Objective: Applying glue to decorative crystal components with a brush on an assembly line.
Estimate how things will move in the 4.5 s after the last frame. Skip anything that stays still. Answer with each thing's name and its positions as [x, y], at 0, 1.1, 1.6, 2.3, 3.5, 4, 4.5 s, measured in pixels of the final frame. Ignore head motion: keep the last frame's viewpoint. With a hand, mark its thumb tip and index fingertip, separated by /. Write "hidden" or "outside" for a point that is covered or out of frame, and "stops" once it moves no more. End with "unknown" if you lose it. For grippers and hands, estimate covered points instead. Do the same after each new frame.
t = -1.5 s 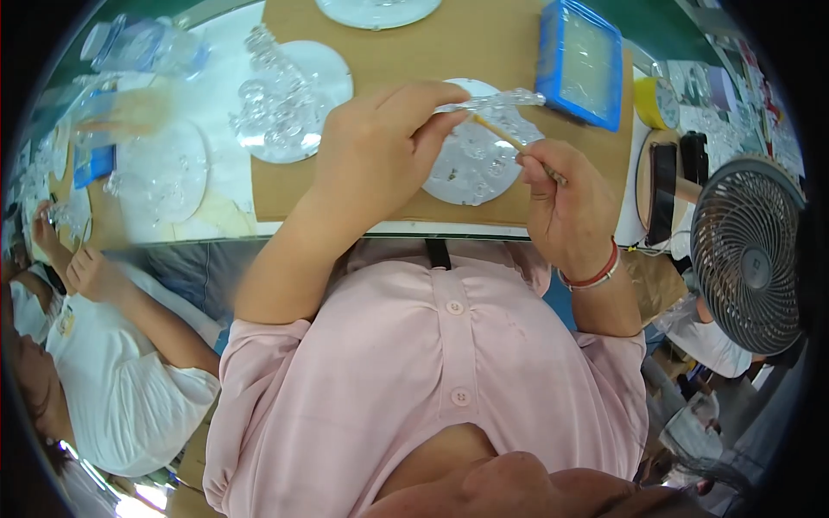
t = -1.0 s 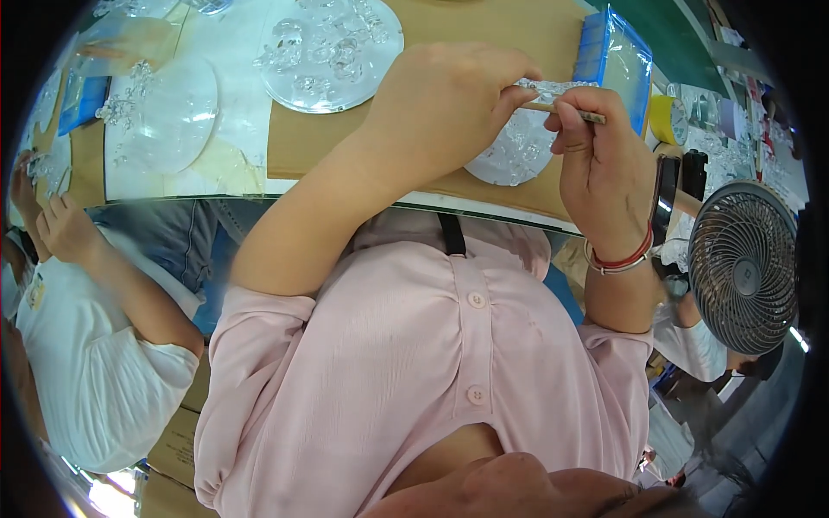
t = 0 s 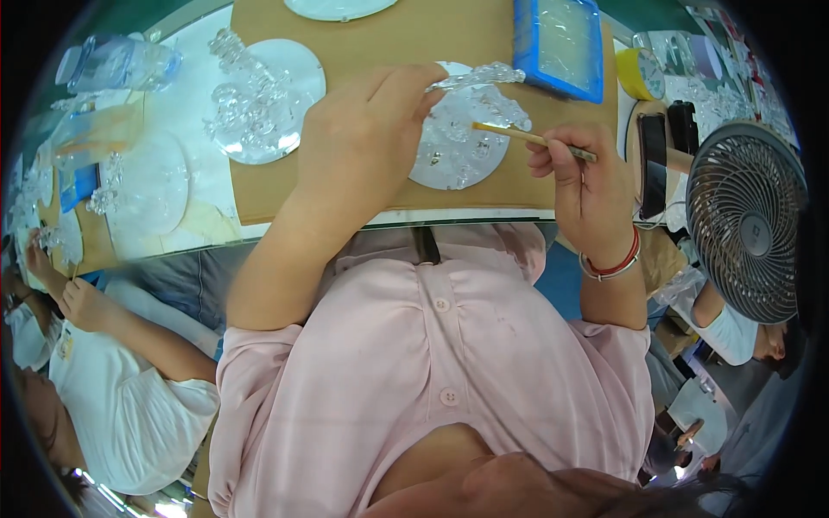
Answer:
wooden glue brush: [528, 139] [545, 181] [546, 187] [613, 109] [558, 161] [543, 185] [549, 175]
left hand: [431, 98]/[436, 80] [413, 96]/[408, 79] [406, 94]/[398, 79] [404, 92]/[397, 73] [397, 88]/[394, 75] [396, 93]/[394, 82] [397, 99]/[390, 91]
right hand: [554, 141]/[555, 135] [569, 206]/[570, 198] [564, 208]/[567, 204] [634, 126]/[630, 116] [580, 169]/[573, 159] [559, 204]/[559, 199] [565, 194]/[563, 186]

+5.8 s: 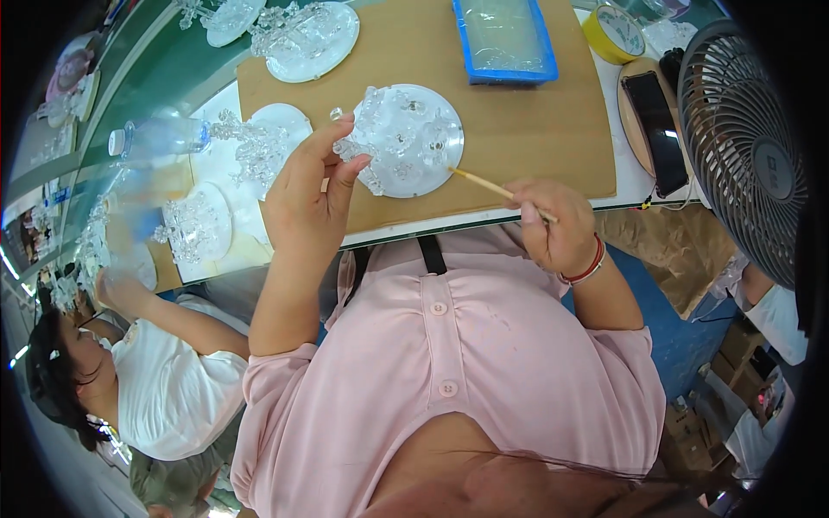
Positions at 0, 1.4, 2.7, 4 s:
wooden glue brush: [499, 190] [508, 190] [561, 72] [516, 155]
crystal ornament on round white base: [403, 140] [426, 142] [422, 122] [428, 132]
left hand: [368, 158]/[347, 127] [432, 195]/[375, 133] [392, 162]/[374, 146] [424, 192]/[398, 170]
right hand: [525, 210]/[517, 203] [528, 211]/[521, 203] [592, 72]/[583, 68] [540, 166]/[535, 162]

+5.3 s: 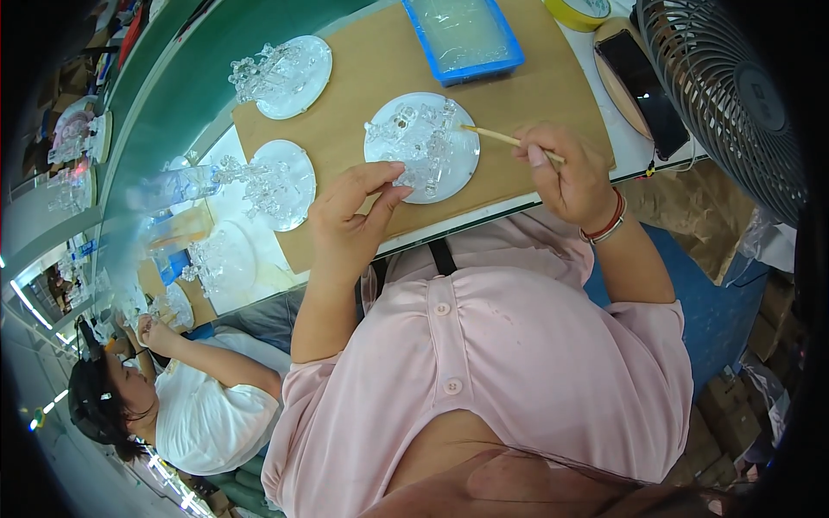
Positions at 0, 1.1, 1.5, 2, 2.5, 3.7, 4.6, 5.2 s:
wooden glue brush: [510, 141] [517, 148] [518, 175] [516, 186] [477, 216] [575, 172] [532, 110] [585, 131]
crystal ornament on round white base: [421, 146] [429, 142] [429, 144] [430, 146] [429, 146] [354, 120] outside outside
left hand: [402, 190]/[395, 168] [411, 178]/[406, 164] [416, 178]/[411, 168] [419, 179]/[414, 169] [421, 178]/[416, 167] [308, 111]/[314, 86] unknown
right hand: [538, 154]/[530, 149] [545, 161]/[534, 154] [548, 176]/[536, 170] [547, 189]/[538, 184] [510, 229]/[503, 227] [620, 201]/[616, 186] [613, 164]/[599, 159] [632, 176]/[628, 144]

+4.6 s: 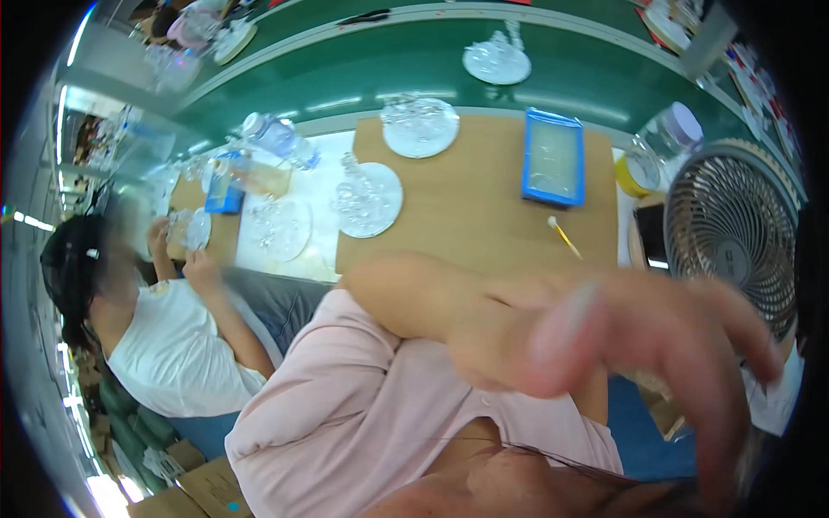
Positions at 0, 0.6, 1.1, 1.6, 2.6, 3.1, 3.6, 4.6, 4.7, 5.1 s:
wooden glue brush: [567, 241] [599, 266] [602, 242] [587, 246] [573, 243] [562, 256] [565, 258] [562, 243] [576, 257] [596, 236]
crystal ornament on round white base: [420, 124] [420, 124] [420, 124] [410, 129] [604, 74] stops
crystal ornament on round white base: [367, 197] [367, 197] [367, 197] [367, 197] [367, 197] [358, 200] [368, 182] [403, 189] [426, 194] [453, 209]
left hand: [580, 351]/[731, 448] [598, 448]/[615, 438] [356, 191]/[363, 171] [406, 107]/[412, 98] [331, 128]/[344, 100] [308, 174]/[316, 156] [310, 150]/[307, 142] [361, 170]/[358, 156] [386, 174]/[385, 166] [420, 187]/[421, 179]
right hand: [609, 299]/[600, 292] [620, 305]/[625, 284] [631, 287]/[635, 268] [617, 295]/[620, 278] [572, 273]/[585, 264] [555, 287]/[566, 277] [557, 287]/[569, 278] [552, 286]/[561, 273] [566, 298]/[572, 285] [618, 255]/[616, 246]

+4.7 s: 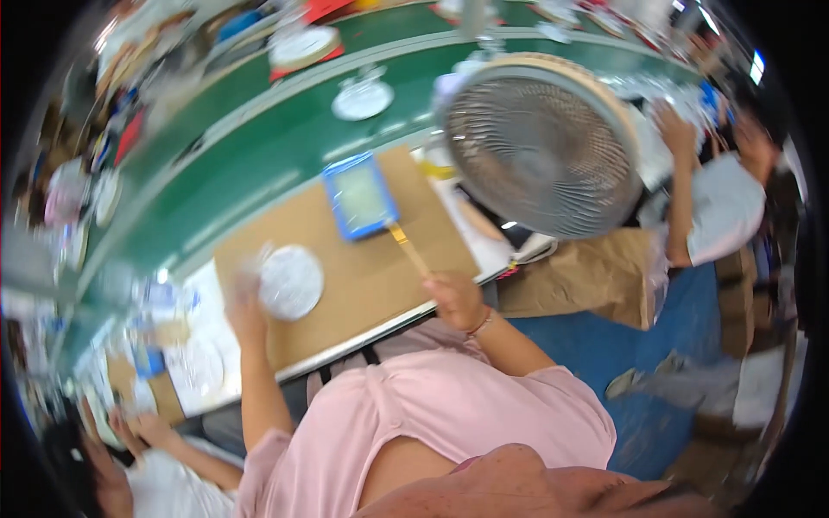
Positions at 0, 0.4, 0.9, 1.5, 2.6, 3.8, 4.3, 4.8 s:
wooden glue brush: [416, 258] [405, 234] [382, 206] [378, 206] [355, 294] [338, 276] [333, 269] [342, 283]
crystal ornament on round white base: [286, 281] [307, 282] stops
crystal ornament on round white base: [121, 300] [121, 300] [121, 300] [121, 300] [121, 300] hidden hidden [229, 268]
left hand: [251, 282]/[249, 276] [275, 279]/[275, 272] [285, 282]/[282, 273] [287, 289]/[280, 279] [285, 286]/[280, 273] [277, 273]/[271, 264] [205, 189]/[195, 188] [219, 273]/[210, 265]
right hand: [431, 294]/[424, 282] [428, 236]/[426, 230] [384, 197]/[393, 193] [380, 195]/[385, 193] [366, 297]/[365, 291] [352, 273]/[352, 270] [343, 259]/[340, 256] [355, 276]/[352, 273]

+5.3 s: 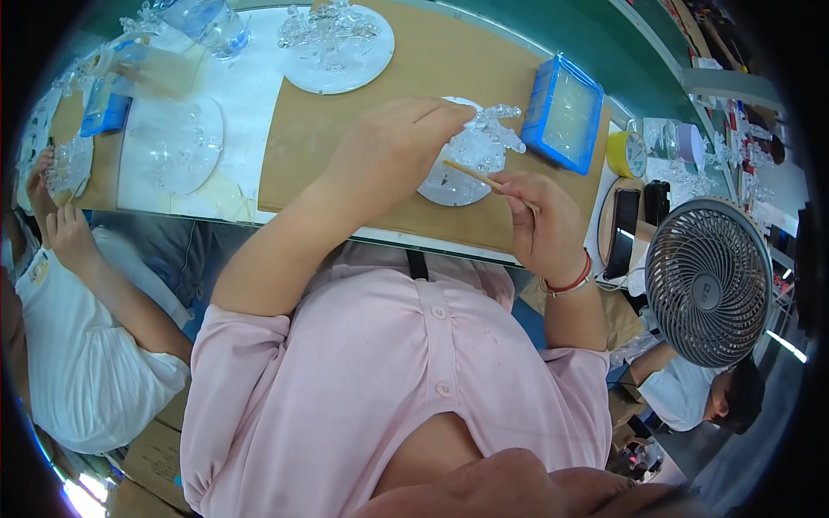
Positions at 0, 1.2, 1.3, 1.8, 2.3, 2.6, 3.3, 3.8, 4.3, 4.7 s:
wooden glue brush: [484, 180] [507, 154] [509, 164] [533, 170] [550, 165] [537, 210] [586, 208] [599, 183] [549, 187] [547, 185]
left hand: [448, 136]/[469, 113] [451, 128]/[472, 114] [453, 123]/[468, 113] [441, 120]/[468, 110] [451, 119]/[462, 111] stops
right hand: [511, 195]/[507, 187] [525, 164]/[527, 162] [526, 176]/[529, 172] [549, 173]/[551, 171] [564, 173]/[563, 170] [558, 220]/[556, 212] [612, 239]/[610, 229] [624, 204]/[621, 199] [568, 192]/[566, 187] [565, 198]/[566, 193]

